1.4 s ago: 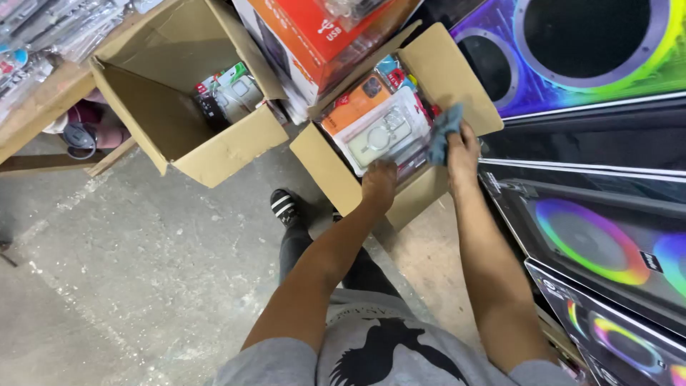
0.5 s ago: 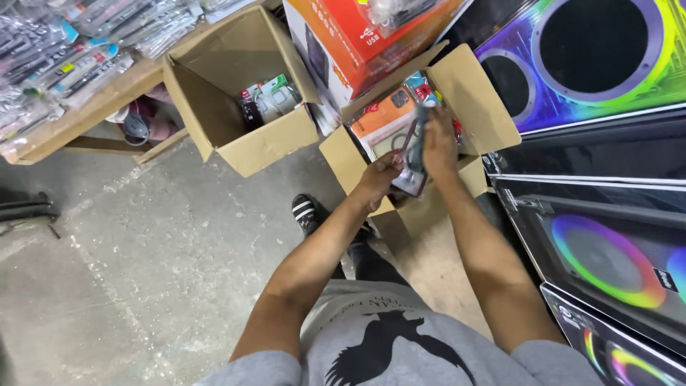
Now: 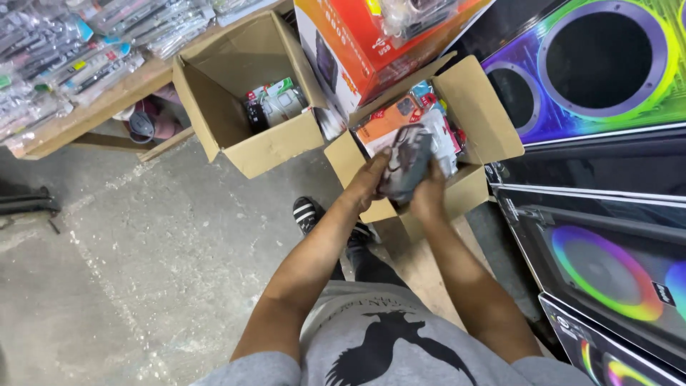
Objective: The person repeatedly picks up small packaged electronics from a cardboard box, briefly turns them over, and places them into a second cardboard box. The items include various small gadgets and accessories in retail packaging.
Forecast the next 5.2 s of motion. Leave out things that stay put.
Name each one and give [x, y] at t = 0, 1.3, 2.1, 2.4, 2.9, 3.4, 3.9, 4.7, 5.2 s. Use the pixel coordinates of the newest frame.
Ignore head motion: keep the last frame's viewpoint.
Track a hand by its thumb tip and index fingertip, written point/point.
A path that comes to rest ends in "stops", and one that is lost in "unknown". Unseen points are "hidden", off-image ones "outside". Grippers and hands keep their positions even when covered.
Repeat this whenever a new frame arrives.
blue-grey cloth: [411, 174] [439, 138] [439, 138] [439, 138] [439, 138] [437, 138] [420, 129] [436, 132] [411, 109]
packaged dark-rimmed clear phone case: [403, 161] [376, 176] [290, 95] [288, 79] [286, 94] stops
clear ring phone case in white packet: [437, 137] [437, 137] [437, 137] [437, 137] [437, 137] [437, 137] [404, 156] [405, 155] [395, 156]
left hand: [389, 152]/[384, 152] [375, 185]/[372, 178] [278, 106]/[267, 98] [284, 104]/[277, 94] [353, 140]/[356, 131] [397, 153]/[389, 133] [404, 164]/[408, 159] [408, 160]/[403, 142] [388, 136]/[405, 141]
right hand: [430, 164]/[427, 150] [373, 167]/[376, 154] [306, 103]/[304, 79] [316, 89]/[319, 70] [382, 138]/[372, 129] [424, 156]/[436, 136] [416, 152]/[417, 130] [430, 148]/[446, 124] [417, 141]/[410, 113]

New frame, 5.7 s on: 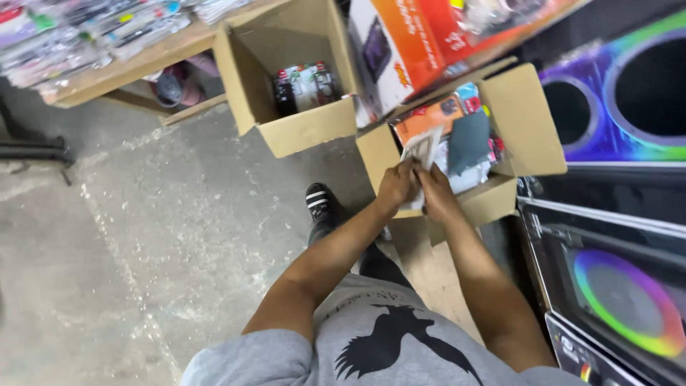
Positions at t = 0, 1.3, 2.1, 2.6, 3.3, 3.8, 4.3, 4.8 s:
blue-grey cloth: [468, 142] [468, 142] [466, 138] [460, 152] [456, 127] [423, 166] [453, 138] [465, 142]
clear ring phone case in white packet: [420, 161] [285, 94] stops
packaged orange phone case: [429, 118] [429, 118] [429, 118] [438, 130] [435, 161] [439, 136] [442, 154] [400, 175]
left hand: [410, 163]/[417, 167] [299, 117]/[290, 106] [418, 152]/[415, 124] [414, 139]/[419, 131] [418, 161]/[420, 147] [420, 134]/[431, 145] [431, 158]/[440, 163] [387, 185]/[375, 165]
right hand: [414, 164]/[422, 157] [333, 113]/[335, 95] [450, 158]/[473, 137] [459, 159]/[466, 143] [451, 149]/[459, 123] [425, 180]/[430, 153] [456, 148]/[459, 129] [406, 171]/[406, 169]

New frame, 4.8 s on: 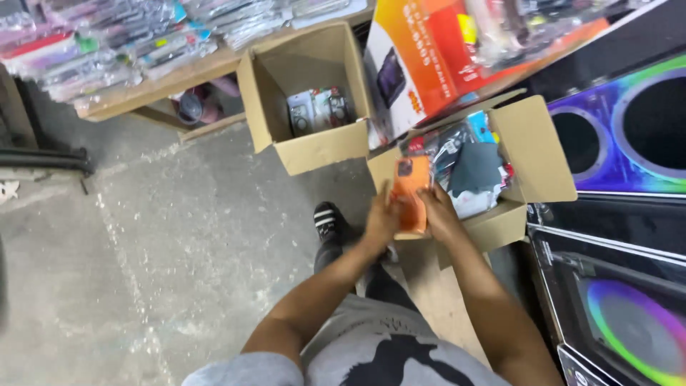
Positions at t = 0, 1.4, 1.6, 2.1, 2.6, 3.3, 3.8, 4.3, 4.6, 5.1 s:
blue-grey cloth: [475, 167] [475, 167] [475, 167] [474, 151] [476, 169] [455, 143] [432, 175] [442, 137] [472, 146] [472, 146]
packaged orange phone case: [412, 194] [296, 106] stops
black phone case in blue-topped packet: [456, 143] [456, 143] [456, 143] [456, 143] [450, 130] [442, 170] [438, 158] [422, 184] [401, 185] [346, 128]
left hand: [398, 203]/[387, 183] [347, 145]/[349, 134] [382, 157]/[388, 147] [427, 169]/[421, 138] [430, 148]/[421, 138] [431, 176]/[432, 157] [430, 147]/[435, 158] [416, 166]/[430, 182] [399, 168]/[400, 172] [340, 154]/[335, 144]
right hand: [417, 189]/[417, 188] [368, 144]/[366, 132] [410, 152]/[406, 140] [459, 172]/[474, 152] [477, 173]/[486, 162] [452, 166]/[458, 139] [437, 180]/[444, 166] [456, 149]/[455, 132] [421, 169]/[411, 180] [355, 132]/[358, 121]

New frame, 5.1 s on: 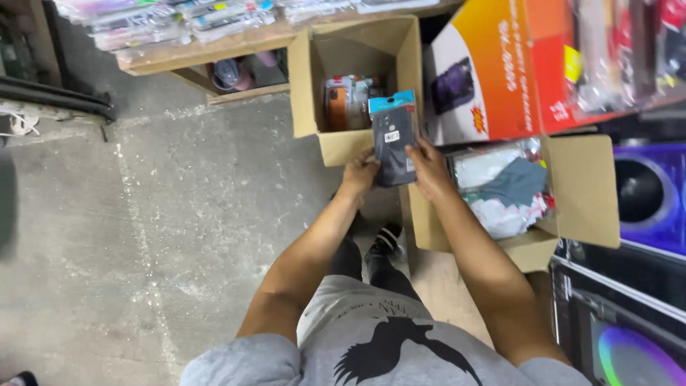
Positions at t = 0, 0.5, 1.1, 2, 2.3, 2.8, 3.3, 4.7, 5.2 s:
blue-grey cloth: [512, 182] [512, 182] [512, 182] [522, 197] [490, 216] [480, 212] [508, 211] [508, 195] [508, 195]
black phone case in blue-topped packet: [393, 140] [357, 90] [339, 95] stops
packaged pink patterned phone case: [506, 217] [506, 217] [506, 217] [506, 217] [511, 200] [476, 226] [502, 226] [428, 186] [386, 104]
left hand: [378, 162]/[374, 151] [339, 118]/[333, 107] [408, 165]/[415, 160] [470, 221]/[470, 190] [473, 207]/[472, 192] [464, 214]/[469, 206] [468, 222]/[469, 200] [408, 187]/[410, 168] [374, 125]/[370, 119]
right hand: [404, 147]/[407, 135] [376, 118]/[388, 103] [441, 181]/[441, 164] [522, 209]/[537, 191] [487, 232]/[495, 211] [490, 208]/[489, 201] [536, 205]/[541, 193] [439, 182]/[439, 172] [402, 121]/[411, 106]

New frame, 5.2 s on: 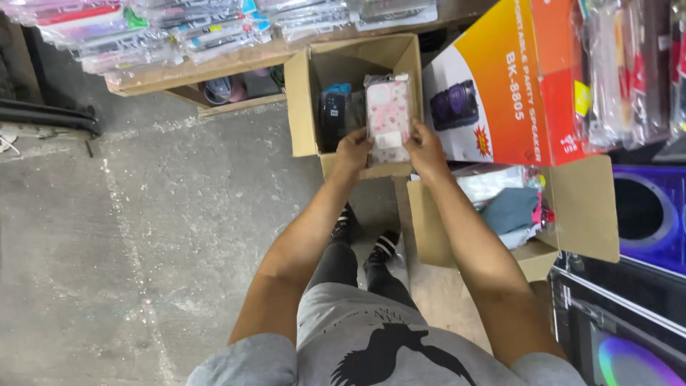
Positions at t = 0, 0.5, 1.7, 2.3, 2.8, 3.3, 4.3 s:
blue-grey cloth: [511, 210] [511, 210] [505, 212] [485, 244] [492, 218] [502, 219] [510, 208]
packaged pink patterned phone case: [388, 119] [360, 107] stops
packaged frosted clear phone case: [517, 237] [517, 237] [483, 245] [507, 228] [487, 236] [497, 233] [448, 220]
left hand: [376, 141]/[371, 134] [371, 139]/[362, 134] [473, 244]/[460, 238] [475, 240]/[484, 229] [472, 237]/[471, 223] [502, 223]/[489, 209] [450, 252]/[443, 223]
right hand: [404, 138]/[413, 122] [408, 144]/[415, 127] [505, 217]/[514, 205] [487, 260]/[496, 240] [487, 230]/[503, 212] [501, 232]/[508, 220] [451, 221]/[453, 217]

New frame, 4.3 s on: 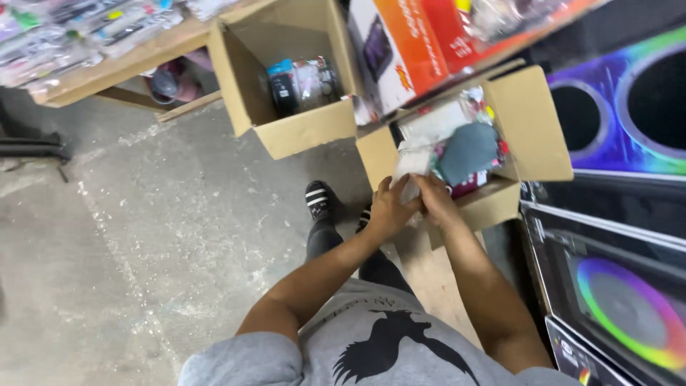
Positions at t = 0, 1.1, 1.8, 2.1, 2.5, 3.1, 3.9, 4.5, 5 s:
blue-grey cloth: [468, 152] [468, 152] [468, 152] [463, 145] [479, 150] [451, 149] [473, 143] [453, 132] [470, 146]
packaged frosted clear phone case: [411, 172] [281, 80] stops
green phone case in pink-topped packet: [437, 163] [437, 163] [437, 163] [437, 163] [437, 163] [442, 182] [447, 167] [434, 168] [403, 172]
left hand: [419, 203]/[408, 177] [282, 114]/[271, 104] [403, 151]/[412, 143] [425, 156]/[429, 147] [424, 167]/[426, 150] [435, 176]/[439, 165] [454, 169]/[441, 151] [424, 150]/[436, 166] [394, 184]/[391, 164]
right hand: [417, 173]/[421, 170] [318, 106]/[324, 88] [444, 151]/[435, 143] [450, 156]/[475, 139] [480, 159]/[492, 142] [452, 162]/[456, 144] [464, 156]/[468, 143] [458, 149]/[459, 128] [400, 165]/[407, 159]

